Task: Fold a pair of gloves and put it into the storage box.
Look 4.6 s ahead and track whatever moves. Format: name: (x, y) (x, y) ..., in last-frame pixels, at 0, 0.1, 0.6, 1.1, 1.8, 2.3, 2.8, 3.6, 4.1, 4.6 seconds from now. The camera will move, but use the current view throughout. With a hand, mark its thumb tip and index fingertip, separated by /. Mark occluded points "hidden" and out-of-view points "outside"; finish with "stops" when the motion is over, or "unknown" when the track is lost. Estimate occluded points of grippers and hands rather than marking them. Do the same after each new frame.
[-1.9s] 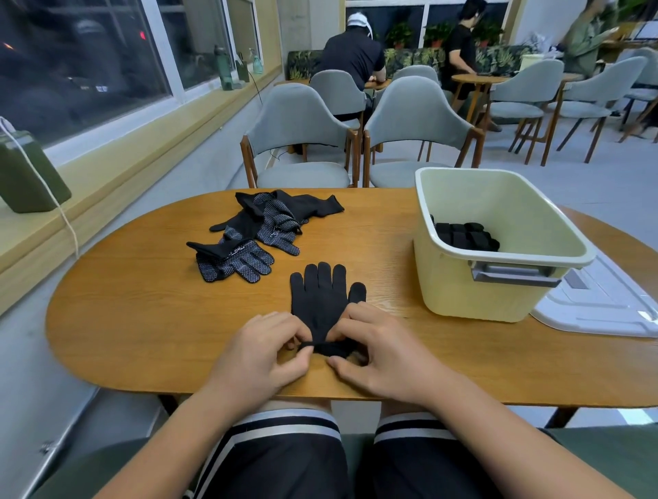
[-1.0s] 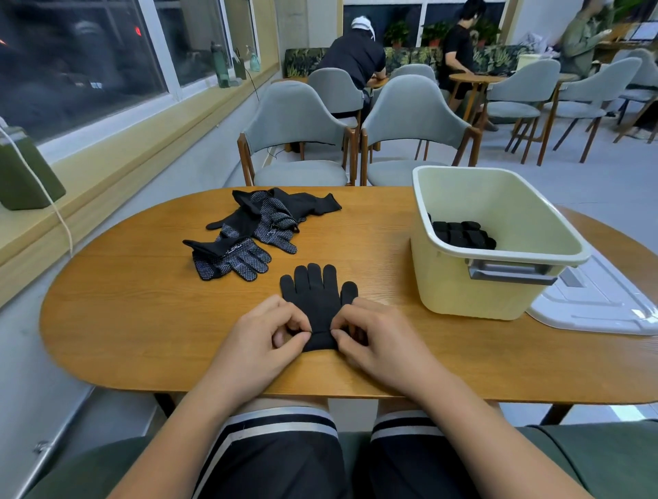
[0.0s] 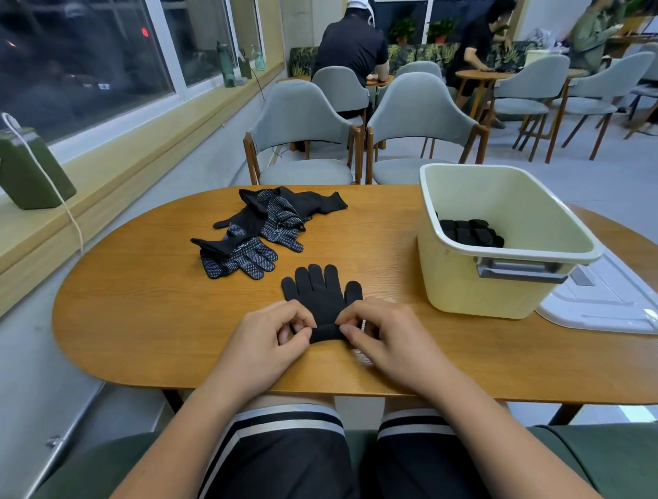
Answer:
pair of black gloves: (321, 300) (321, 301) (321, 299) (320, 300) (318, 306) (317, 305) (320, 315) (317, 308) stops
left hand: (307, 332)/(314, 331) (307, 330)/(313, 331) (306, 329)/(318, 326) (316, 337)/(319, 322) (306, 325)/(305, 332) (309, 335)/(315, 323) (312, 348)/(313, 333) (304, 316)/(306, 322) (307, 325)/(312, 322) (310, 327)/(312, 309)
right hand: (344, 329)/(339, 325) (345, 324)/(339, 323) (346, 317)/(341, 317) (338, 333)/(337, 321) (336, 316)/(339, 322) (345, 334)/(334, 325) (341, 342)/(338, 330) (334, 333)/(327, 317) (334, 326)/(330, 321) (339, 325)/(328, 302)

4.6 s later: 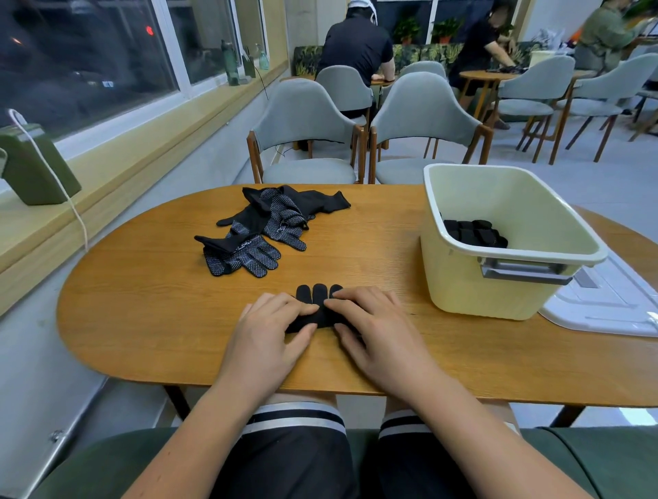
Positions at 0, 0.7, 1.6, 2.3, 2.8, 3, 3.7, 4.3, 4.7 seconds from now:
pair of black gloves: (320, 310) (322, 305) (314, 293) (312, 286) (313, 283) (311, 283) (368, 205) (491, 193) (481, 221)
left hand: (313, 325)/(315, 308) (308, 304)/(314, 296) (303, 296)/(307, 277) (300, 294)/(303, 268) (304, 294)/(308, 267) (306, 292)/(310, 266) (354, 219)/(361, 190) (477, 199)/(469, 182) (466, 237)/(454, 218)
right hand: (341, 324)/(330, 301) (337, 317)/(337, 301) (332, 281)/(343, 279) (335, 287)/(343, 278) (325, 284)/(331, 269) (322, 283)/(323, 267) (381, 203)/(380, 191) (498, 193)/(495, 176) (490, 229)/(504, 214)

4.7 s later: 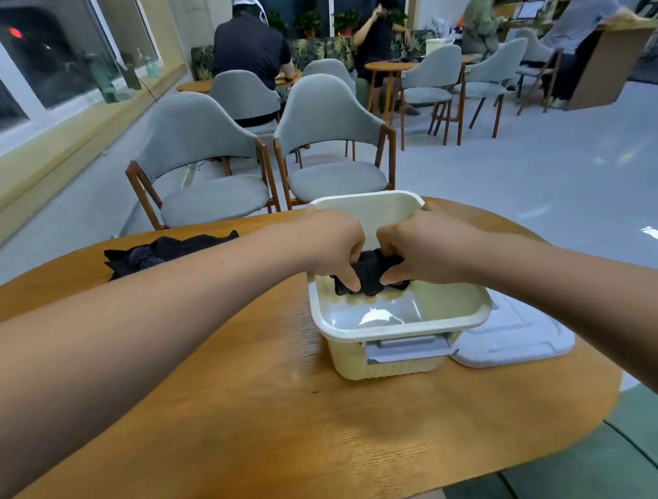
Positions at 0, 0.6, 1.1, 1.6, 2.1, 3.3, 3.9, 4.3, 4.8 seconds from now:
pair of black gloves: (370, 270) (371, 282) (375, 292) (367, 294) stops
black glove with white grip dots: outside outside outside outside outside outside (124, 434) (144, 405) (137, 434)
left hand: (360, 284)/(345, 264) (358, 292)/(356, 273) (363, 294)/(354, 277) (321, 242)/(302, 240) (175, 314)/(156, 320) (188, 398)/(192, 397) (138, 362)/(126, 360) (148, 365)/(164, 351) (136, 382)/(161, 377)
right hand: (382, 273)/(394, 254) (382, 289)/(381, 273) (396, 295)/(385, 267) (343, 240)/(350, 233) (202, 310)/(211, 292) (206, 374)/(219, 374) (213, 369)/(221, 372) (216, 368)/(223, 371) (224, 356)/(226, 364)

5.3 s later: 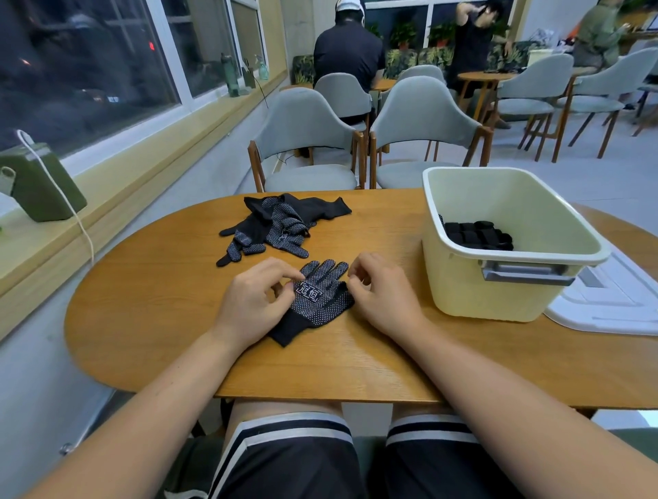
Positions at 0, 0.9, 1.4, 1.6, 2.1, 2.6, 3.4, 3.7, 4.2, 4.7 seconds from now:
black glove with white grip dots: (313, 298) (311, 311) (325, 310) stops
black glove with white grip dots: (247, 231) (247, 231) (247, 231) (247, 231) (247, 231) (258, 225) (251, 209) (259, 194) (301, 209) (332, 244)
left hand: (287, 285)/(300, 282) (320, 319)/(325, 309) (312, 313)/(325, 302) (324, 323)/(326, 304) (294, 274)/(297, 269) (249, 215)/(264, 203) (229, 160)/(249, 166) (260, 159)/(249, 151) (299, 167)/(305, 160) (322, 212)/(326, 189)
right hand: (355, 280)/(355, 281) (329, 287)/(327, 278) (332, 295)/(335, 268) (332, 308)/(333, 293) (335, 299)/(339, 295) (337, 297)/(340, 297) (338, 295)/(342, 297) (339, 291)/(343, 293) (359, 254)/(349, 278) (372, 227)/(311, 271)

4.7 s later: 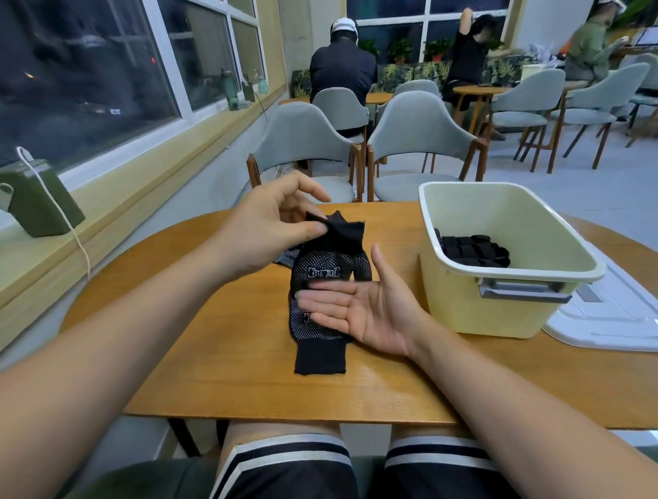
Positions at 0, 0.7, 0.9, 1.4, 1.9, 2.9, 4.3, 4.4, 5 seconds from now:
black glove with white grip dots: (328, 262) (326, 298) (324, 305) (330, 305) (330, 313) (328, 310) stops
left hand: (319, 229)/(322, 207) (305, 333)/(311, 327) (309, 347)/(317, 341) (315, 360)/(322, 351) (314, 333)/(319, 334) (310, 273)/(306, 277) (317, 268)/(319, 267) (318, 271)/(319, 271) (331, 264)/(330, 262)
right hand: (368, 243)/(308, 287) (357, 239)/(307, 276) (359, 240)/(310, 279) (353, 235)/(330, 258) (344, 265)/(340, 248) (336, 350)/(338, 338) (331, 354)/(331, 345) stops

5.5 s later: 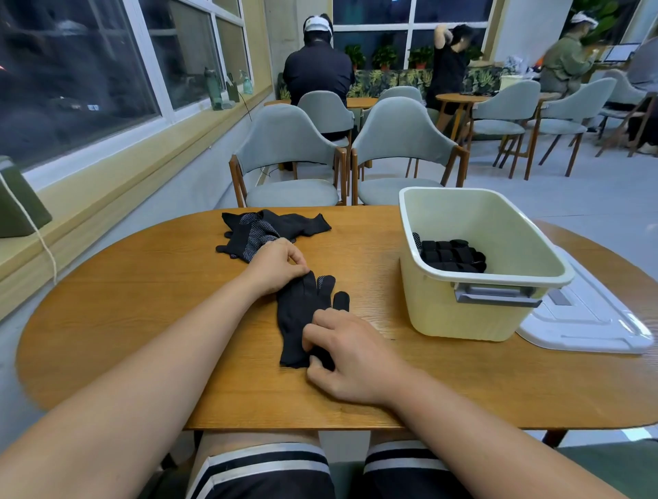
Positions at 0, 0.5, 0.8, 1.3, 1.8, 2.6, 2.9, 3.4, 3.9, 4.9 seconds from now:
left hand: (310, 269)/(307, 272) (334, 276)/(335, 271) (332, 280)/(329, 276) (321, 277)/(325, 270) (326, 274)/(326, 274) (329, 274)/(326, 272) (318, 260)/(316, 256) (293, 322)/(298, 308) (297, 341)/(299, 320) (301, 358)/(300, 337)
right hand: (309, 359)/(310, 349) (309, 358)/(312, 351) (309, 358)/(311, 350) (311, 358)/(312, 349) (311, 358)/(313, 350) (310, 359)/(311, 349) (307, 345)/(315, 345) (317, 342)/(315, 334) (314, 357)/(309, 338) (321, 344)/(319, 333)

